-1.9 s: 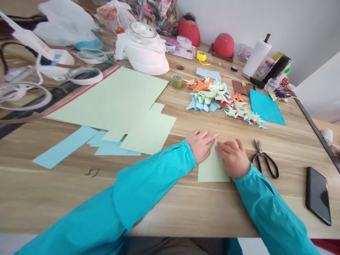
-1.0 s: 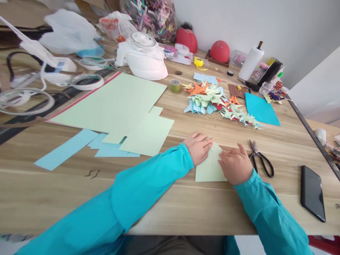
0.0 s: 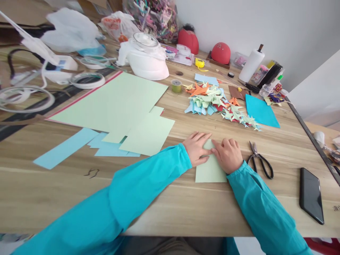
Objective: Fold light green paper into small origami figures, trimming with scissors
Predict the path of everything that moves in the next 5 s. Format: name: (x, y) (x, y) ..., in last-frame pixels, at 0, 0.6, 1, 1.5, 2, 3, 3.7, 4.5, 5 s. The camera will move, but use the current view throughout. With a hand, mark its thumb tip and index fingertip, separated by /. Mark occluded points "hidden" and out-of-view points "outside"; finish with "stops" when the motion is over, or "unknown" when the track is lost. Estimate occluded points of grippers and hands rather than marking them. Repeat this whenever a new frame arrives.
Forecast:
left hand: (209, 158)/(213, 153) (209, 158)/(214, 153) (209, 158)/(215, 152) (208, 150)/(214, 143) (208, 149)/(215, 143) (207, 147)/(214, 145) (207, 151)/(210, 150) stops
right hand: (213, 149)/(212, 141) (213, 150)/(213, 144) (215, 149)/(214, 145) (216, 150)/(215, 144) (219, 149)/(221, 153) (213, 152)/(209, 146) stops

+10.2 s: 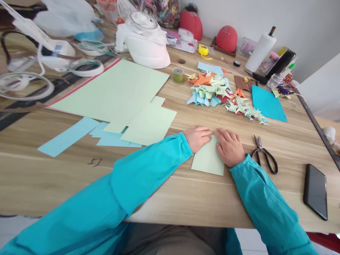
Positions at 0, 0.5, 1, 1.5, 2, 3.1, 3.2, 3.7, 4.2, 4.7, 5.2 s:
left hand: (209, 140)/(211, 139) (210, 143)/(213, 138) (203, 149)/(210, 141) (203, 144)/(206, 142) (211, 140)/(209, 140) stops

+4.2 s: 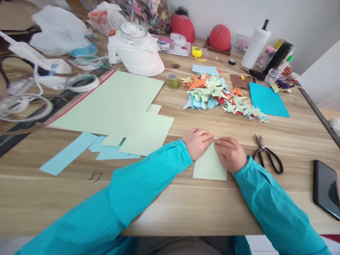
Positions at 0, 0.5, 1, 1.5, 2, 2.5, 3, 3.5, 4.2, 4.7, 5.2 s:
light green folded paper: (211, 162) (211, 162) (211, 162) (211, 162) (211, 161) (210, 160) (213, 159) (213, 161) (216, 160) (221, 176) (220, 182)
left hand: (211, 143)/(215, 139) (209, 144)/(214, 139) (210, 144)/(214, 139) (211, 143)/(214, 140) (211, 143)/(213, 139) (211, 142)/(213, 139) (213, 144)/(216, 141) (211, 144)/(216, 141) (211, 140)/(211, 126) (218, 151)/(215, 154) (217, 152)/(207, 160)
right hand: (217, 148)/(212, 146) (217, 147)/(212, 146) (217, 148)/(212, 146) (216, 147)/(212, 145) (213, 151)/(212, 138) (215, 160)/(216, 146) (223, 146)/(220, 143) (216, 151)/(214, 147) (221, 143)/(223, 144) (220, 148)/(216, 148) (217, 150)/(219, 152)

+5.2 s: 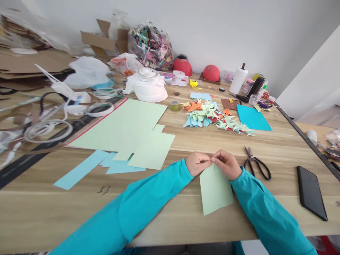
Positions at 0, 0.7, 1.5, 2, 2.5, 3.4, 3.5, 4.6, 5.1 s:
light green folded paper: (216, 188) (220, 169) (213, 183) (215, 187) (216, 193) (209, 175) (210, 178) (214, 187) (213, 187)
left hand: (212, 162)/(204, 169) (204, 157)/(204, 162) (212, 156)/(211, 161) (212, 159)/(210, 163) (211, 164)/(209, 168) (203, 150)/(200, 154) (204, 153)/(201, 157) (199, 165)/(197, 168) (200, 164)/(197, 167)
right hand: (212, 159)/(214, 161) (227, 146)/(227, 149) (213, 158)/(214, 162) (210, 162)/(213, 164) (210, 166)/(214, 168) (216, 155)/(217, 158) (212, 160)/(214, 162) (211, 168)/(214, 168) (211, 168)/(214, 168)

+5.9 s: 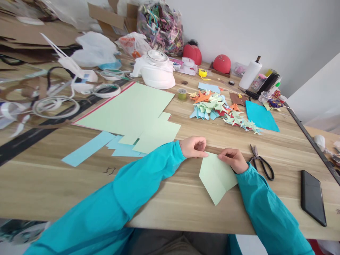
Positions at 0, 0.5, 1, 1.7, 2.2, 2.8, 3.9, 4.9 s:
light green folded paper: (217, 177) (211, 164) (212, 167) (213, 163) (209, 171) (208, 178) (208, 176) (209, 164)
left hand: (209, 158)/(203, 151) (212, 150)/(210, 149) (213, 153)/(212, 150) (213, 152)/(211, 149) (213, 147)/(214, 150) (218, 155)/(220, 155) (220, 155)/(215, 154) (210, 148)/(210, 143)
right hand: (218, 157)/(220, 160) (220, 151)/(221, 153) (217, 154)/(218, 155) (219, 151)/(220, 152) (215, 156)/(215, 157) (212, 160)/(218, 166) (214, 157)/(217, 164) (219, 152)/(218, 152)

